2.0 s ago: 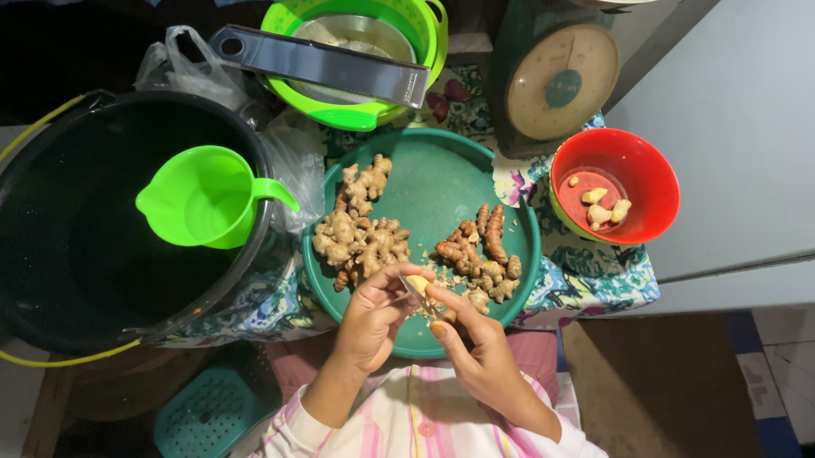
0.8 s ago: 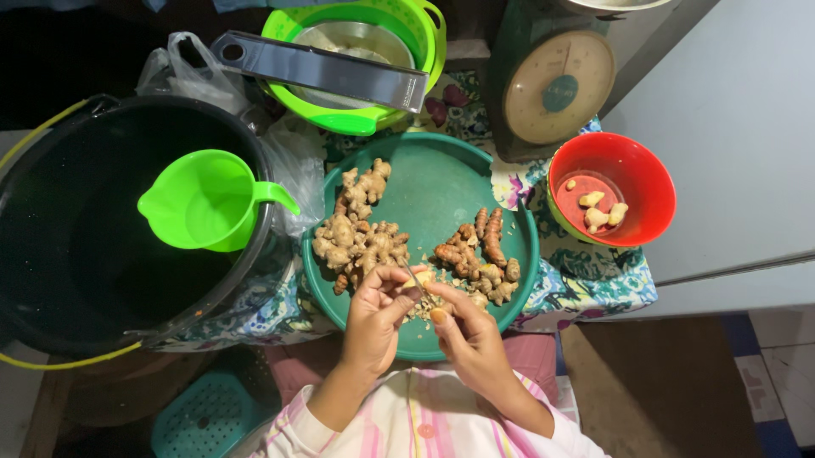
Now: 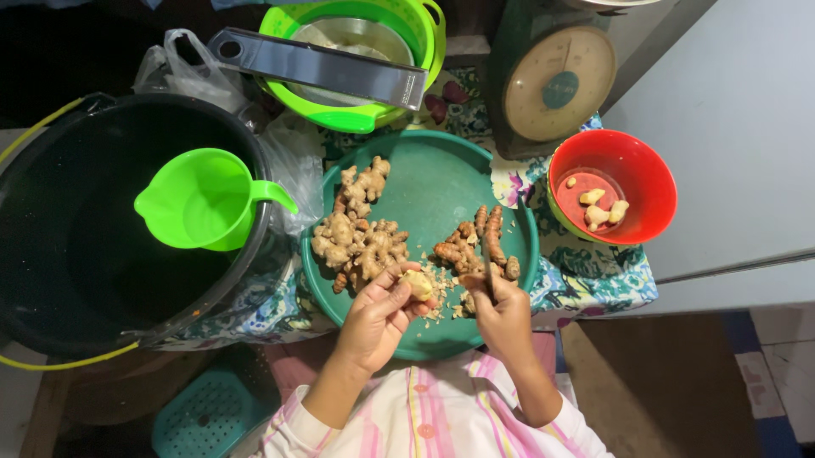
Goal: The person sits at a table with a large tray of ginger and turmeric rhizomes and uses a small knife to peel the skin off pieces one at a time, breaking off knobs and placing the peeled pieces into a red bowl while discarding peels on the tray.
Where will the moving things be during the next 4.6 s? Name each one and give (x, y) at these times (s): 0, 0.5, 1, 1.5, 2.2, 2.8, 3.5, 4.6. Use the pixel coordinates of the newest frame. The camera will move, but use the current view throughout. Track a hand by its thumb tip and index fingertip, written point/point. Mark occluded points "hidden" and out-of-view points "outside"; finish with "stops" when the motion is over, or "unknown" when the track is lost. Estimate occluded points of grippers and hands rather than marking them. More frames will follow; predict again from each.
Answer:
small paring knife: (493, 288) (432, 302) (426, 300) (481, 283) hidden hidden (464, 268) (428, 304)
small peeled ginger piece: (419, 285) (413, 284) (414, 285) (424, 283) (632, 210) (572, 203) stops
knobby ginger piece: (469, 303) (469, 303) (469, 303) (469, 303) (469, 303) (467, 305) (429, 291) (421, 287)
left hand: (403, 280)/(415, 266) (397, 279)/(413, 267) (403, 288)/(415, 272) (417, 294)/(414, 274) (427, 297)/(430, 285) (426, 305)/(428, 307) (420, 293)/(428, 272) (418, 303)/(419, 271)
right hand: (471, 280)/(468, 274) (446, 323)/(435, 289) (440, 322)/(427, 292) (447, 290)/(455, 274) (613, 223)/(616, 209) (464, 304)/(476, 289) (473, 294)/(470, 266) (442, 329)/(436, 292)

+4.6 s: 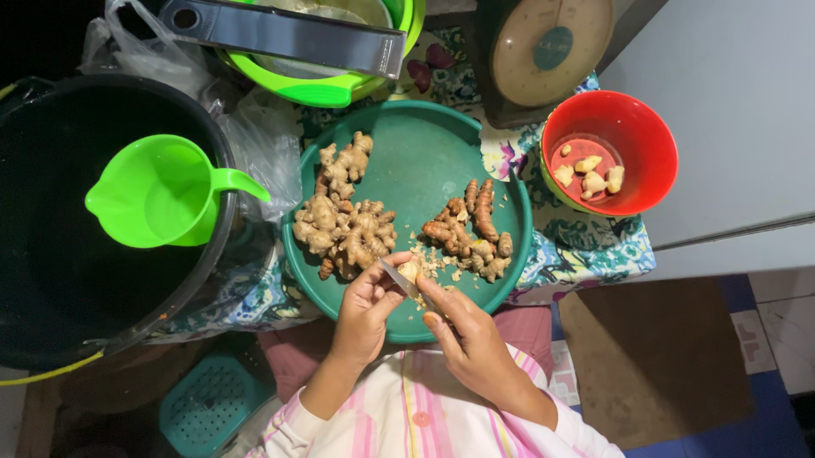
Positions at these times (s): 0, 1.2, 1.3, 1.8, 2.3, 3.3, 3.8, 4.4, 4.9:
small paring knife: (414, 293) (419, 290) (420, 286) (442, 279) (423, 291) (438, 283) (440, 285) (418, 290) (425, 284)
left hand: (405, 290)/(404, 256) (409, 293)/(409, 265) (408, 293)/(408, 263) (411, 290)/(417, 264) (406, 288)/(409, 259) (410, 289)/(419, 264) (406, 285)/(407, 256) (408, 294)/(405, 261) (413, 293)/(408, 264)
right hand: (429, 318)/(421, 279) (424, 304)/(422, 278) (428, 306)/(424, 275) (449, 287)/(437, 272) (428, 307)/(426, 273) (447, 282)/(434, 273) (443, 296)/(440, 261) (426, 311)/(422, 278) (431, 303)/(429, 272)

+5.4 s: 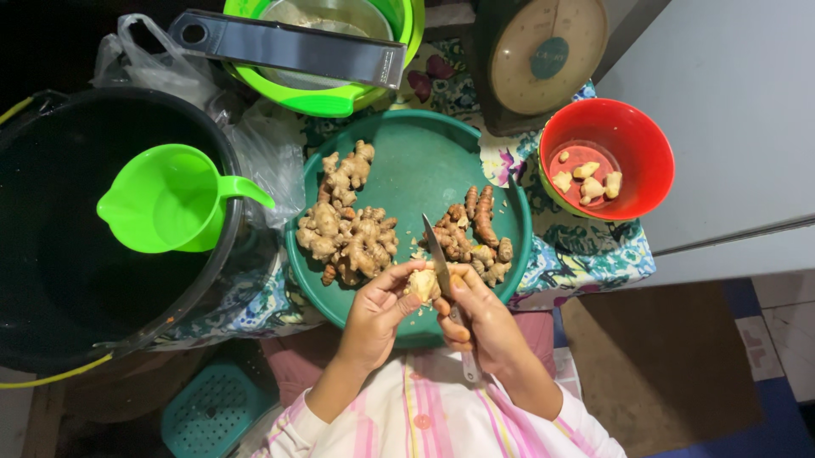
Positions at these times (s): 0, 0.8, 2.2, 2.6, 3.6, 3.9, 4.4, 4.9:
small paring knife: (446, 286) (424, 285) (423, 290) (419, 288) (444, 282) (438, 285) (413, 294) (415, 295)
knobby ginger piece: (423, 284) (420, 289) (412, 275) (410, 275) (415, 280) (408, 275) stops
left hand: (419, 298)/(422, 267) (419, 303)/(421, 273) (406, 289)/(406, 259) (411, 293)/(406, 269) (406, 282)/(410, 266) (407, 287)/(400, 259) (405, 293)/(396, 252) (405, 296)/(396, 254)
right hand: (456, 282)/(445, 279) (432, 302)/(434, 276) (433, 311)/(435, 272) (427, 308)/(426, 272) (453, 286)/(442, 279) (441, 300)/(439, 274) (427, 314)/(424, 276) (424, 315)/(421, 283)

